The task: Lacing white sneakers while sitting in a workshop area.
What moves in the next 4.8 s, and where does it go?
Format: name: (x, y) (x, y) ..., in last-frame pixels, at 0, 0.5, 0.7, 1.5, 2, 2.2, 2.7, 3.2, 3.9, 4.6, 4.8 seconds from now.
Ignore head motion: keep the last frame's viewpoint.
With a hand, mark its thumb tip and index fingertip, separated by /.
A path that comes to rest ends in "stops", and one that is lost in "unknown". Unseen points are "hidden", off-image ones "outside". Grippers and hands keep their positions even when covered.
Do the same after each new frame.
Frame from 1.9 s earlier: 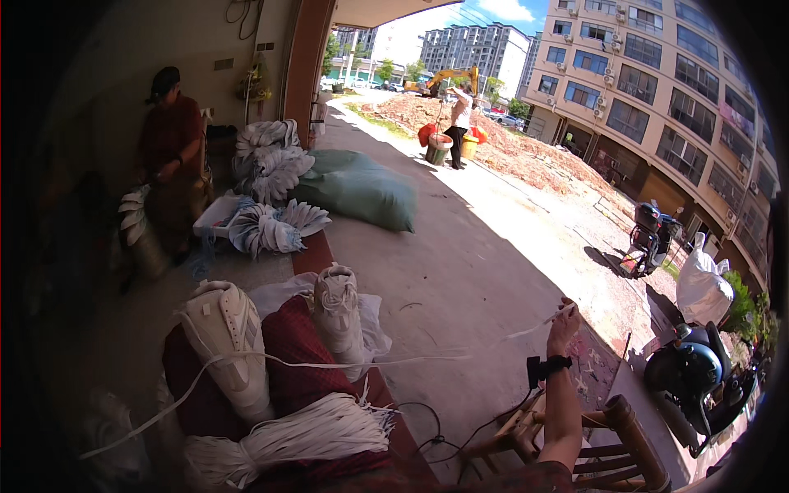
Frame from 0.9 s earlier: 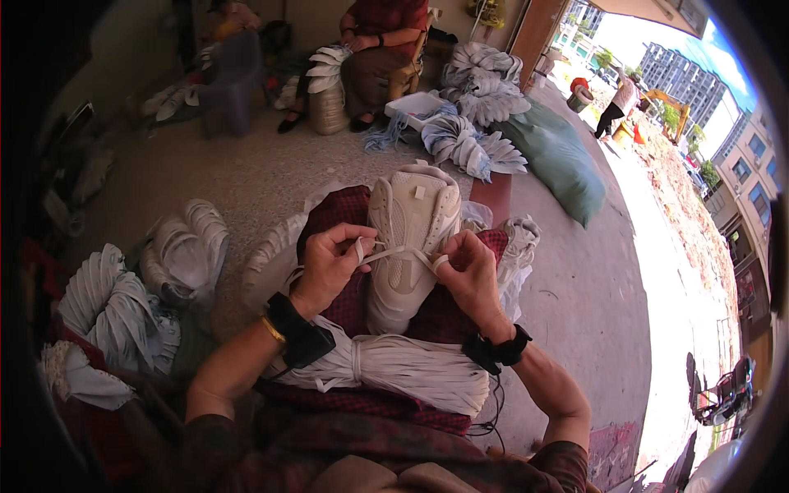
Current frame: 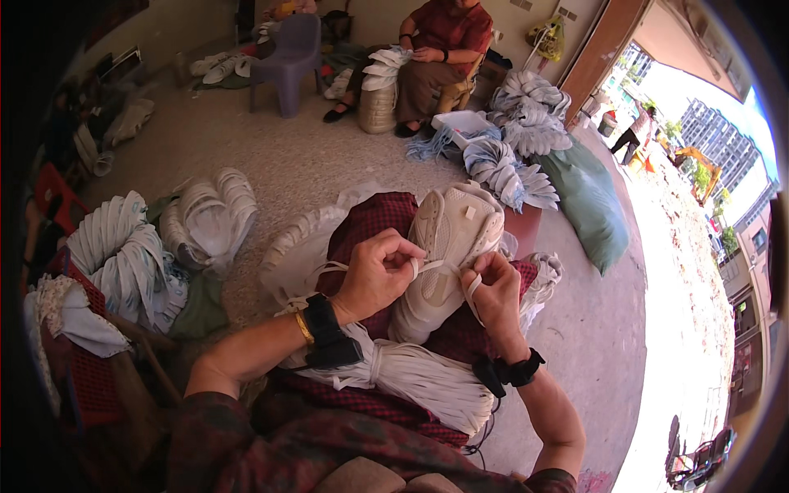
white sneaker upper: (451, 246) (459, 242) (451, 244) (447, 251) (444, 251) (436, 248) (427, 247) (420, 247) (422, 253) (433, 251) (446, 254)
flat white shoelace: (438, 264) (452, 265) (438, 270) (452, 283) (447, 282) (446, 276) (435, 274) (435, 280) (391, 259) (434, 270) (456, 279)
left hand: (414, 260)/(419, 257) (429, 262)/(433, 259) (411, 260)/(424, 253) (408, 256)/(420, 247) (403, 256)/(410, 243) (402, 251)/(413, 242) (404, 239)/(393, 233) (411, 224)/(401, 224) (404, 240)/(397, 234) (444, 209)/(439, 210) (449, 219)/(447, 220)
right hand: (465, 273)/(472, 273) (468, 269)/(474, 270) (459, 271)/(462, 254) (457, 275)/(449, 260) (447, 273)/(449, 258) (441, 266)/(443, 246) (434, 261)/(434, 246) (425, 249)/(426, 236) (426, 257)/(425, 239) (437, 257)/(439, 247) (459, 260)/(455, 255)

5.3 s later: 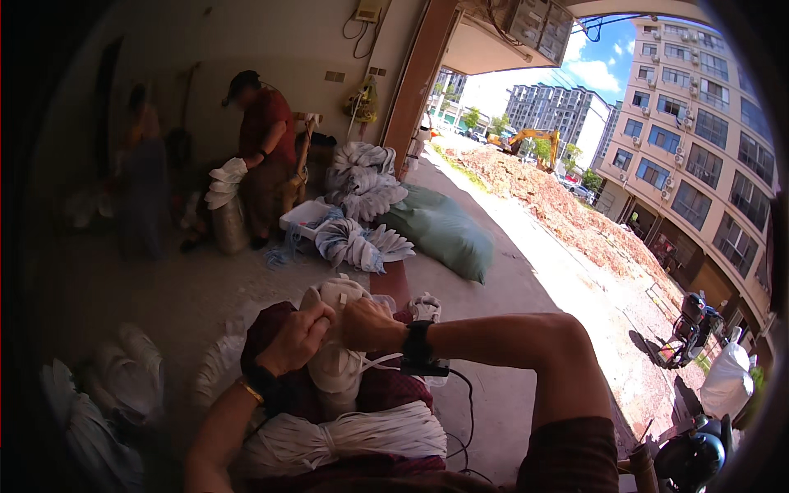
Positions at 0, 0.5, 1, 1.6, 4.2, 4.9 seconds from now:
flat white shoelace: (370, 362) (368, 362) (363, 332) (355, 346) (382, 175) (340, 257)
left hand: (326, 321)/(331, 325) (334, 324)/(337, 323) (342, 325)/(344, 322) (319, 312)/(332, 309) outside (313, 103)/(312, 57)
right hand: (346, 341)/(353, 329) (355, 345)/(365, 333) (375, 255)/(379, 260) (353, 293)/(349, 307) (457, 8)/(421, 24) (341, 247)/(335, 268)

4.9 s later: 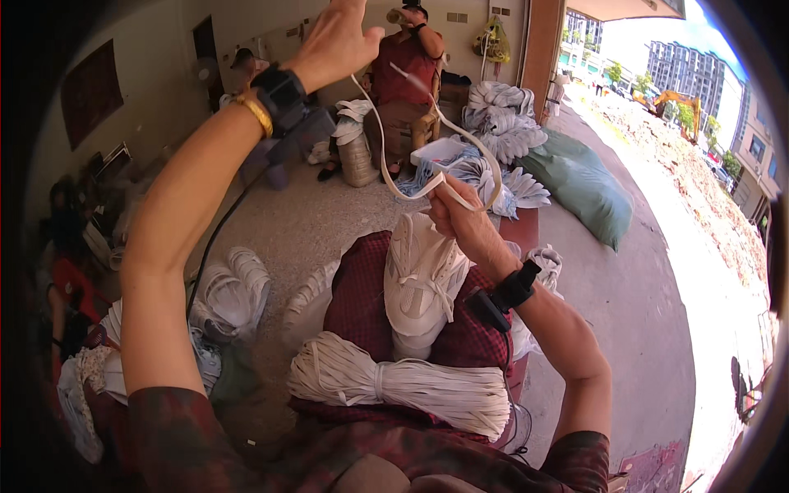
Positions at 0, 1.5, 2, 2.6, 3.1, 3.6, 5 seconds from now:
flat white shoelace: (434, 187) (404, 284) (387, 256) (405, 279) (412, 283) (435, 237) (419, 247)
left hand: (389, 26)/outside (367, 290)/(371, 274) (427, 307)/(436, 298) (386, 275)/(382, 268) (385, 287)/(381, 284) (414, 337)/(427, 322) (415, 244)/(415, 229)
right hand: (436, 176)/(429, 200) (400, 224)/(405, 226) (395, 228)/(394, 222) (394, 224)/(400, 223) (400, 217)/(408, 227) (402, 135)/(407, 145) (443, 138)/(434, 158)

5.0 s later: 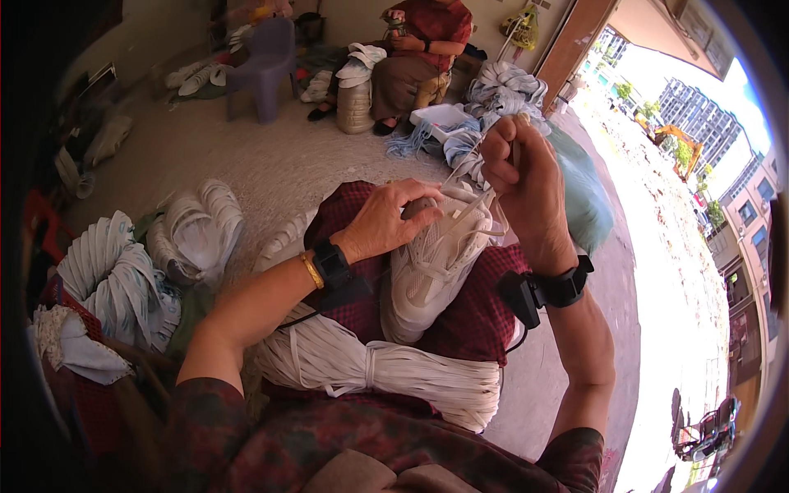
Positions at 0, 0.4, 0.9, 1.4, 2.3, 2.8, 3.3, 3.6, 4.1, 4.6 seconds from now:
flat white shoelace: (462, 222) (494, 177) (533, 198) (551, 209) (433, 252) (428, 254) (519, 348) (421, 241) (430, 276) (424, 273)
left hand: (439, 213)/(440, 197) (432, 208)/(435, 191) (443, 231)/(449, 203) (340, 170)/(340, 184) (388, 249)/(407, 235) (326, 207)/(336, 202) unknown
right hand: (519, 121)/(505, 137) (596, 29)/(579, 47) unknown

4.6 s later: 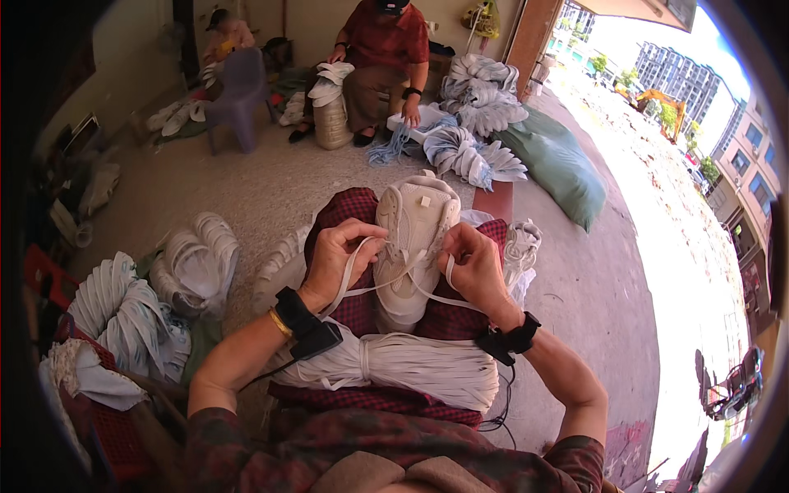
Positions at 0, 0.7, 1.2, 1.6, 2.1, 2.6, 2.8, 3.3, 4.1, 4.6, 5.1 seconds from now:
flat white shoelace: (409, 269) (411, 267) (409, 267) (408, 267) (408, 263) (407, 264) (408, 266) (407, 263) (419, 248) (414, 250) (409, 249)
left hand: (380, 239)/(385, 233) (396, 245)/(406, 226) (383, 249)/(397, 233) (379, 242)/(389, 237) (387, 248)/(385, 248) (395, 241)/(393, 240) (422, 236)/(416, 236) (422, 183)/(423, 203) (229, 152)/(224, 146) (371, 292)/(374, 282) (359, 236)/(366, 232)
right hand: (442, 257)/(448, 250) (441, 251)/(436, 245) (440, 249)/(434, 240) (446, 265)/(444, 256) (447, 244)/(441, 250) (447, 193)/(438, 202) (444, 190)/(427, 208) (447, 204)/(436, 207) (591, 242)/(585, 249) (454, 252)/(455, 251) (456, 253)/(456, 256)

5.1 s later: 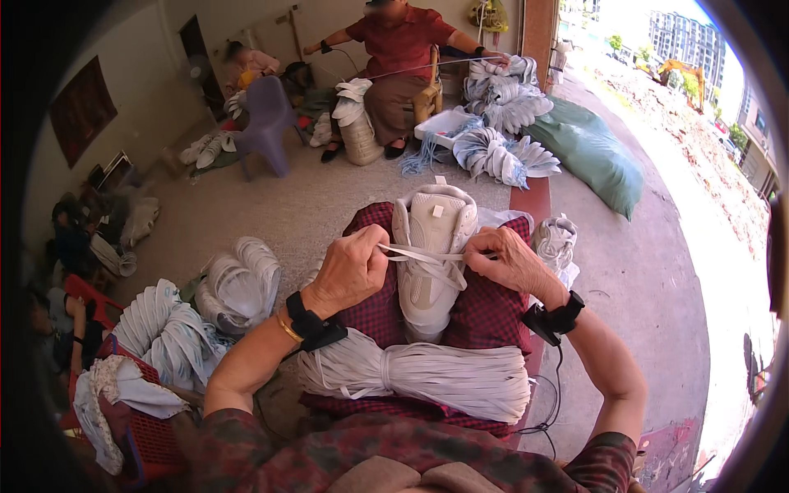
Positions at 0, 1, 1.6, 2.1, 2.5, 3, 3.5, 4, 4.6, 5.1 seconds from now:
flat white shoelace: (427, 258) (448, 247) (439, 257) (429, 260) (424, 256) (441, 259) (444, 254) (442, 252) (420, 251) (427, 253)
left hand: (376, 249)/(382, 244) (422, 272)/(399, 247) (413, 267)/(415, 255) (415, 264)/(412, 250) (417, 263)/(412, 249) (421, 256)/(409, 249) (421, 251)/(407, 246) (413, 250)/(394, 241) (335, 226)/(326, 234) (367, 251)/(368, 232)
right hand: (474, 257)/(476, 259) (584, 179)/(578, 200) (473, 269)/(457, 253) (446, 263)/(440, 254) (439, 265)/(438, 257) (471, 262)/(460, 251) (477, 282)/(475, 275) (476, 247)/(494, 258) (457, 264)/(466, 263) (471, 251)/(470, 233)

